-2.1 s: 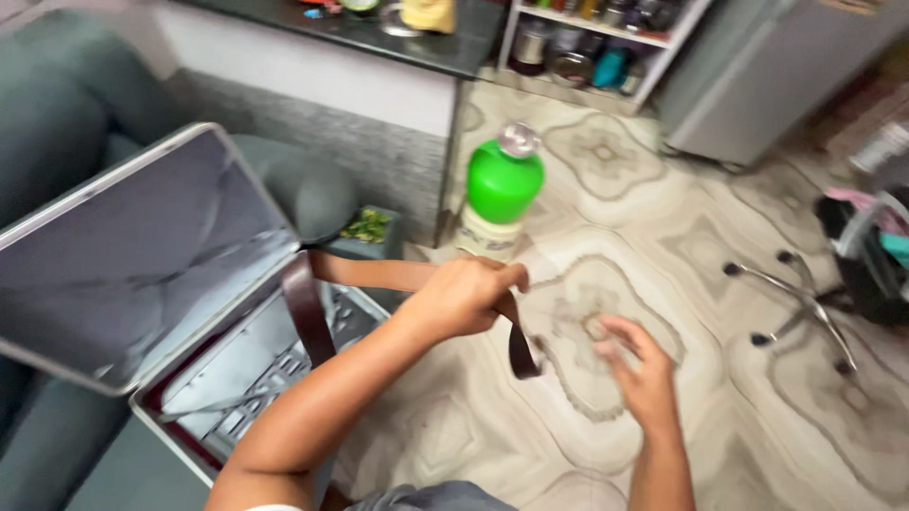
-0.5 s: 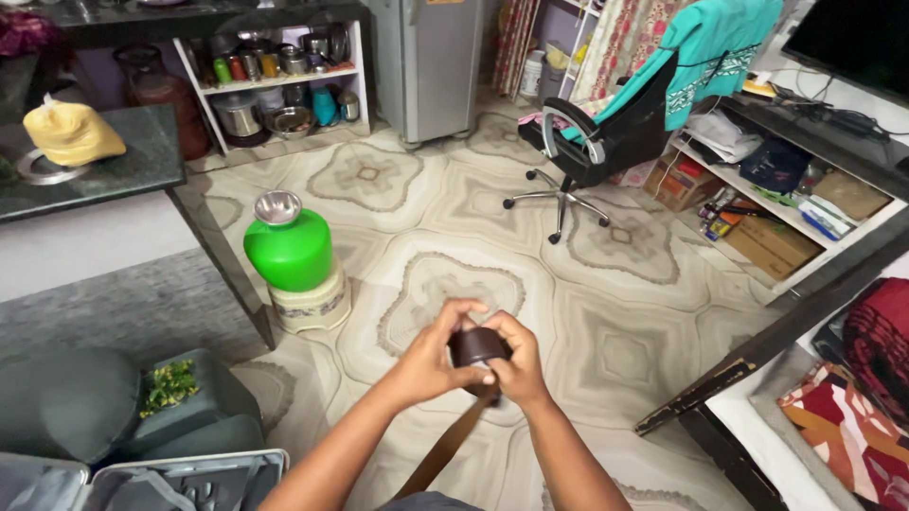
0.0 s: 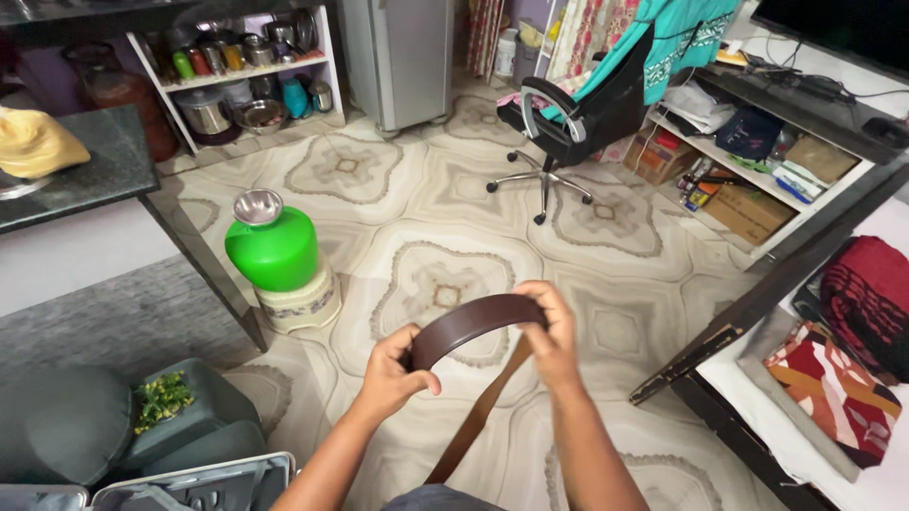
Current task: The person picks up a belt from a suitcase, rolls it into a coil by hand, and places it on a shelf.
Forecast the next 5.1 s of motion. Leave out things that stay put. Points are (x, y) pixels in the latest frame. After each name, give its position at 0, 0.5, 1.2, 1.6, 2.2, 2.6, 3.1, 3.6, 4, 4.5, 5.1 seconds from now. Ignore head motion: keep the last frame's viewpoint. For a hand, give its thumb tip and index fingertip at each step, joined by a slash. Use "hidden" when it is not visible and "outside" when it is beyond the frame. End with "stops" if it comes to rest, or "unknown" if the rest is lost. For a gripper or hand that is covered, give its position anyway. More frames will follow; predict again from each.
brown leather belt: (476, 321) (492, 333) (481, 387) (523, 363) (500, 364) (480, 384) (474, 358) (433, 367) (454, 371) (478, 353) (456, 372)
left hand: (450, 384)/(433, 358) (481, 340)/(493, 326) (469, 410)/(474, 324) (493, 446)/(511, 401) (446, 382)/(440, 359) (429, 385)/(443, 358) (457, 414)/(447, 351) (398, 378)/(385, 310) (440, 405)/(422, 326) (458, 387)/(432, 360) (475, 379)/(452, 344)
right hand: (521, 318)/(516, 296) (474, 365)/(527, 304) (501, 420)/(504, 404) (553, 379)/(561, 367) (555, 402)/(555, 325) (489, 431)/(500, 321) (484, 359)/(499, 313) (451, 390)/(493, 297) (482, 364)/(477, 323) (517, 347)/(504, 337) (439, 449)/(470, 318)

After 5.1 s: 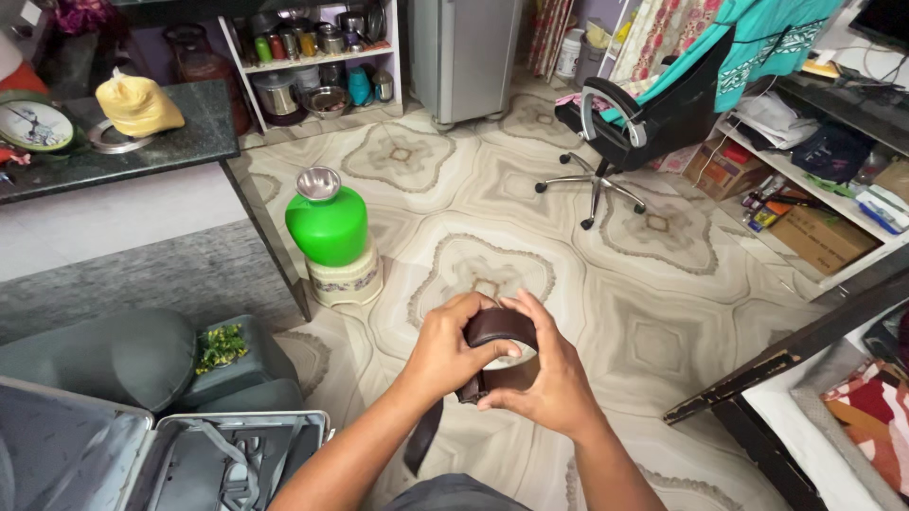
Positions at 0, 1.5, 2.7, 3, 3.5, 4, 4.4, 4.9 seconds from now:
brown leather belt: (500, 345) (503, 347) (533, 341) (557, 336) (625, 327) (705, 309) (740, 226) (805, 169)
left hand: (517, 353)/(499, 318) (503, 375)/(489, 281) (522, 367)/(508, 301) (535, 358)/(516, 322) (590, 319)/(581, 300) (680, 338)/(666, 299) (716, 267)/(702, 241) (778, 221)/(776, 210)
right hand: (476, 414)/(518, 295) (497, 375)/(500, 305) (562, 322)/(564, 297) (608, 338)/(591, 344) (606, 376)/(641, 334) (676, 349)/(676, 329) (718, 268)/(733, 249) (786, 216)/(794, 205)

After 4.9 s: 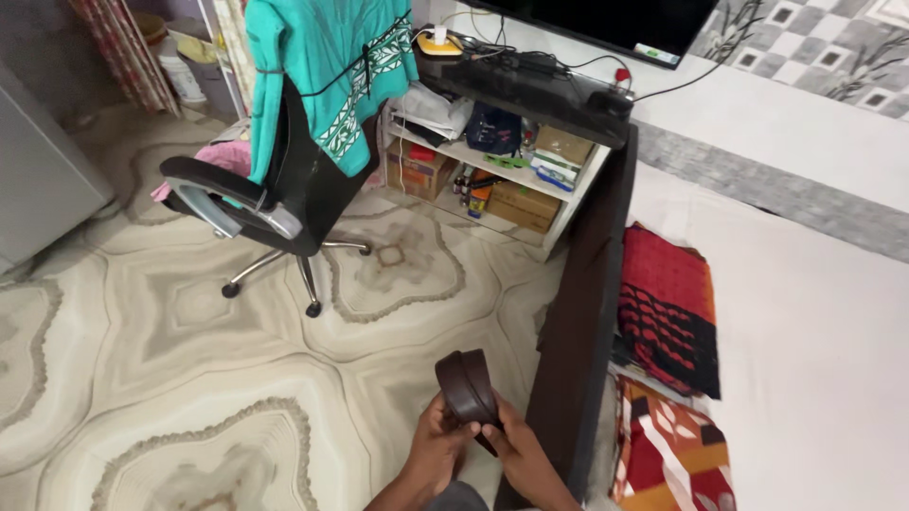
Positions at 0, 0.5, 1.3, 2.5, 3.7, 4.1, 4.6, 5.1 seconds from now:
brown leather belt: (466, 389) (468, 304) (475, 222) hidden (386, 242) stops
black office chair draped with a teal towel: (291, 149) (291, 149) (291, 149) (291, 149) (291, 149) (291, 149) (291, 149) (257, 153)
left hand: (477, 423)/(469, 387) (469, 258)/(458, 236) (427, 158)/(417, 150) (437, 131)/(428, 132) (422, 137)/(417, 141) (414, 171)/(409, 175) (391, 135)/(364, 139) (343, 132)/(335, 144)
right hand: (482, 424)/(485, 386) (501, 273)/(505, 257) (482, 163)/(485, 153) (430, 120)/(428, 118) (433, 140)/(422, 127) (431, 166)/(423, 156) (435, 141)/(426, 124) (385, 133)/(370, 113)

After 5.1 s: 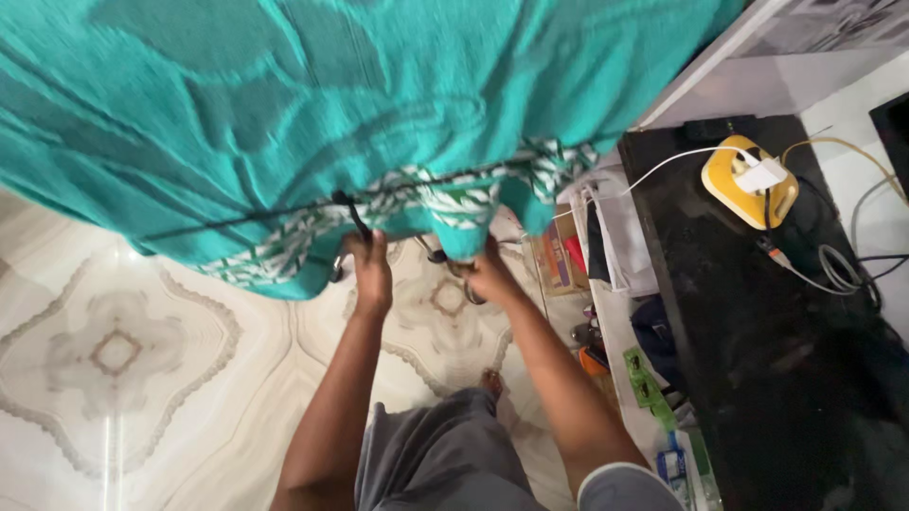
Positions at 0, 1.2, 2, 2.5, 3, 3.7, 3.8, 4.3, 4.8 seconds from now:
brown leather belt: (457, 273) (457, 273) (473, 284) (511, 310) (585, 243) (690, 165) (698, 173) (705, 218) (724, 230)
black office chair draped with a teal towel: (348, 128) (359, 44) stops
left hand: (377, 233)/(369, 229) (454, 336)/(437, 315) (456, 344)/(449, 322) (517, 319)/(520, 316) (593, 233)/(610, 231) (665, 206)/(660, 156) (696, 232)/(675, 153) (735, 254)/(774, 185) (719, 304)/(722, 205)
right hand: (454, 267)/(462, 226) (476, 298)/(485, 286) (472, 304)/(476, 304) (533, 327)/(532, 302) (611, 271)/(642, 217) (826, 220)/(812, 136) (842, 216)/(790, 137) (722, 283)/(797, 154) (830, 270)/(825, 185)

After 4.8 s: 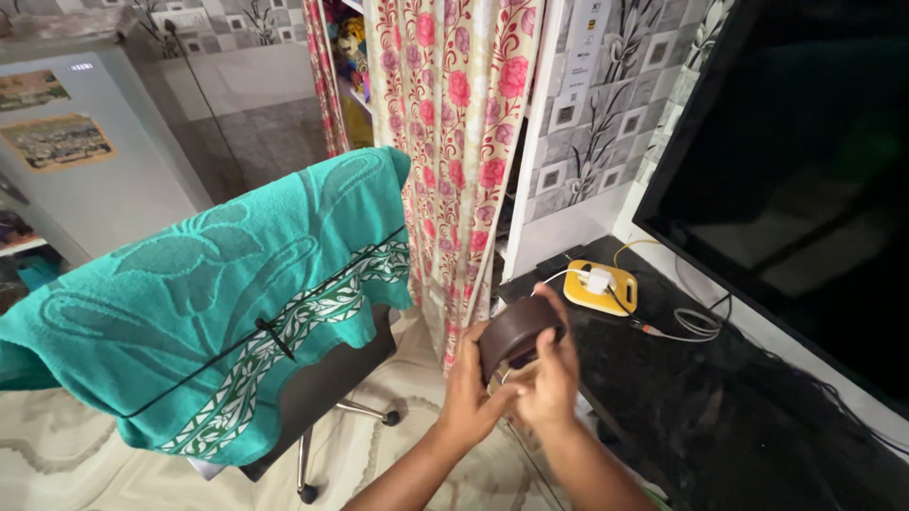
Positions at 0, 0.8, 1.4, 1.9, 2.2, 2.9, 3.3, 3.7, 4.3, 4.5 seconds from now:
brown leather belt: (518, 336) (499, 357) (501, 347) (517, 337) (511, 348) (526, 348) (527, 367) (533, 349) (522, 365) (532, 368)
left hand: (526, 386)/(490, 324) (497, 402)/(460, 274) (498, 358)/(478, 304) (514, 388)/(485, 316) (497, 348)/(488, 314) (529, 386)/(499, 328) (522, 383)/(509, 300) (524, 388)/(499, 306) (507, 370)/(498, 331) (530, 393)/(512, 325)
right hand: (544, 338)/(535, 292) (516, 383)/(494, 321) (517, 372)/(561, 297) (513, 356)/(532, 302) (517, 368)/(534, 317) (576, 353)/(565, 318) (523, 399)/(543, 309) (532, 359)/(547, 310) (539, 375)/(579, 302) (528, 377)/(528, 332)

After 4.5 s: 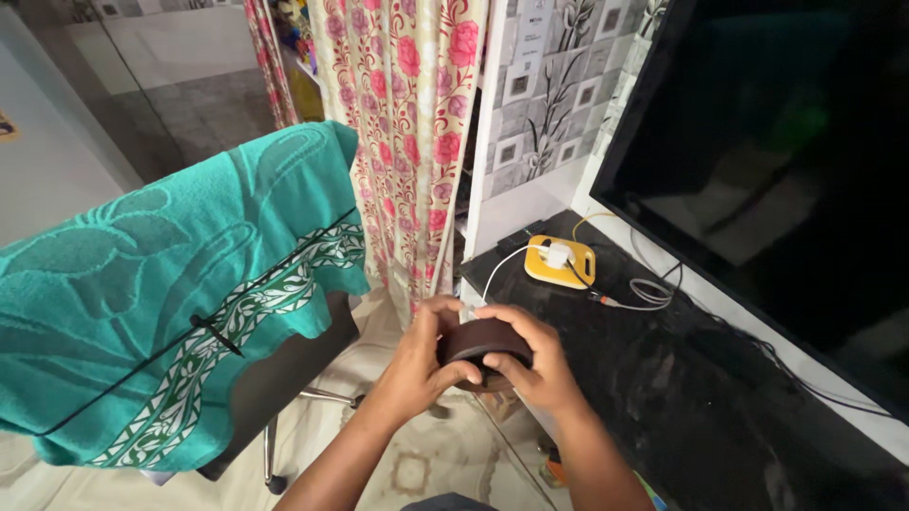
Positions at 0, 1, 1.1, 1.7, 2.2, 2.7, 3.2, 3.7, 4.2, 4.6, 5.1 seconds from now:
brown leather belt: (484, 351) (469, 350) (477, 340) (488, 358) (509, 333) (480, 345) (480, 335) (464, 329) (465, 358) (461, 416) (500, 342)
left hand: (484, 376)/(463, 308) (468, 367)/(439, 309) (476, 380)/(438, 307) (479, 363)/(456, 317) (511, 384)/(473, 322) (466, 346)/(454, 308) (459, 346)/(449, 323) (456, 331)/(446, 316) (458, 354)/(457, 349) (426, 413)/(435, 418) (462, 440)/(455, 444)
right hand: (480, 361)/(480, 315) (469, 349)/(471, 316) (497, 338)/(487, 304) (512, 367)/(525, 294) (563, 343)/(544, 307) (486, 358)/(493, 309) (518, 342)/(506, 317) (491, 376)/(523, 320) (455, 410)/(468, 357) (454, 442)/(468, 401) (496, 354)/(506, 334)

